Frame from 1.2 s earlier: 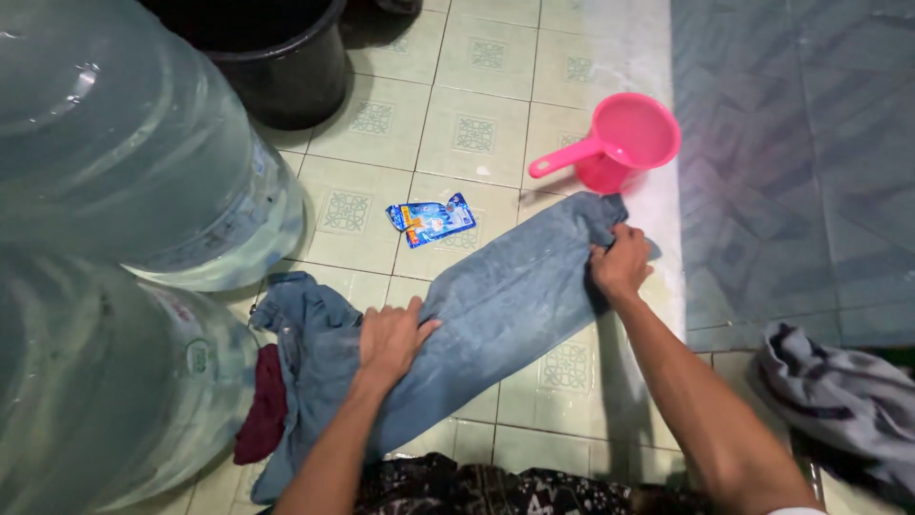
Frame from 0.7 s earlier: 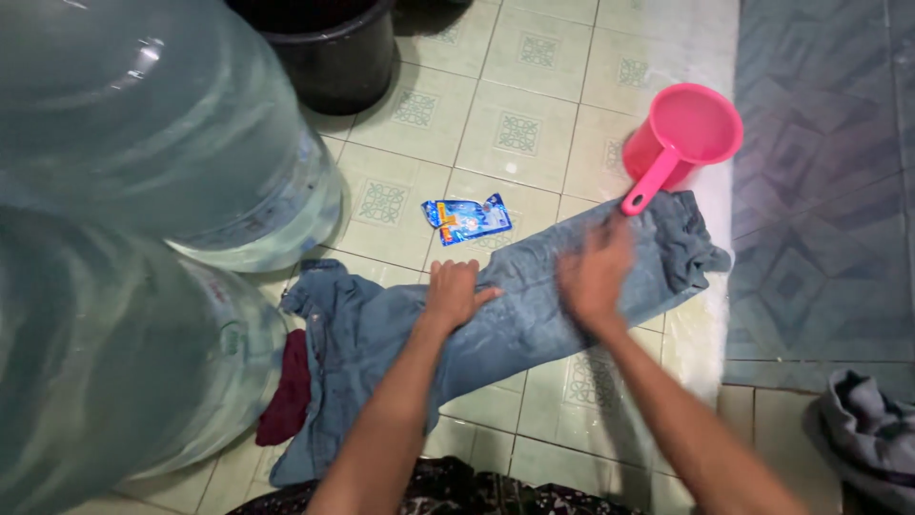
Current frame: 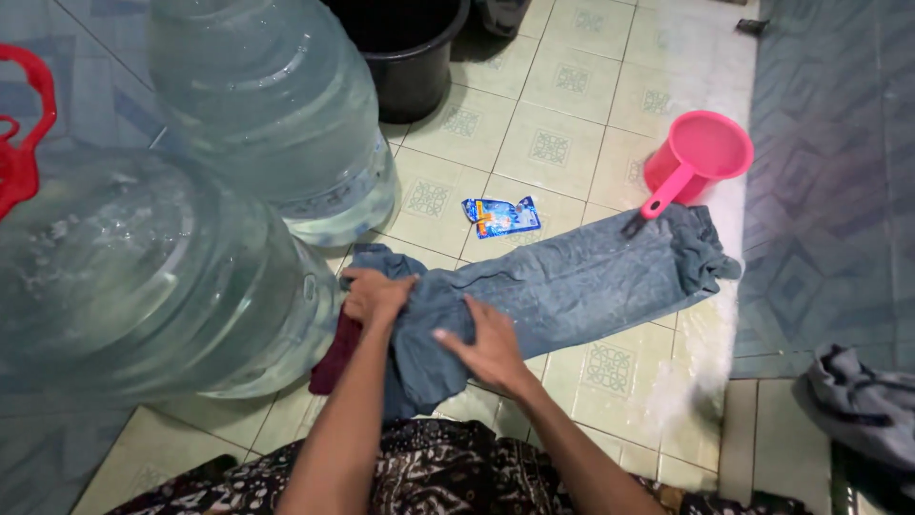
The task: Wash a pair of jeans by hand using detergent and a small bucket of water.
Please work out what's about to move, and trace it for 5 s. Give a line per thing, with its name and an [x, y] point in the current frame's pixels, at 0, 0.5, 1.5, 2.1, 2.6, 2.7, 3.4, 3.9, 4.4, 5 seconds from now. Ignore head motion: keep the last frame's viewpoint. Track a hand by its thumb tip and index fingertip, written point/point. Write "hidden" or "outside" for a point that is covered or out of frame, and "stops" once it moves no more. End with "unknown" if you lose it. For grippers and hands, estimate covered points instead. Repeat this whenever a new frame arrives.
blue jeans: [512, 303] [529, 295] [531, 294] [531, 305] [547, 306] stops
pink plastic water dipper: [701, 157] [701, 157] [701, 157] [701, 157] [701, 157] [701, 157] [712, 152] [725, 89] [872, 40] hidden
left hand: [414, 280]/[339, 276] [402, 233]/[406, 247] [486, 343]/[466, 262] [501, 333]/[475, 296] [574, 289]/[557, 279] [586, 284]/[569, 278] [621, 222]/[605, 230] [629, 181]/[618, 200] [745, 147]/[742, 171] unknown
right hand: [436, 335]/[468, 292] [521, 317]/[518, 292] [483, 323]/[491, 277] [501, 330]/[503, 285] [603, 279]/[625, 268] [630, 258]/[657, 253] [681, 166]/[667, 182] [712, 137]/[699, 158] [906, 88]/[865, 140] unknown

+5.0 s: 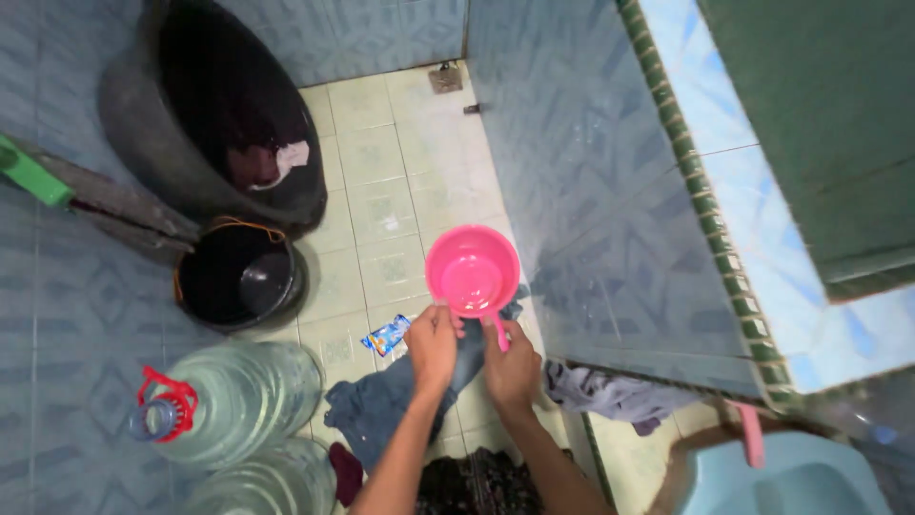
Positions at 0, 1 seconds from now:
pink plastic water dipper: [472, 273] [545, 247]
left hand: [442, 306]/[456, 318] [480, 292]/[495, 306]
right hand: [488, 318]/[496, 326] [582, 310]/[588, 320]

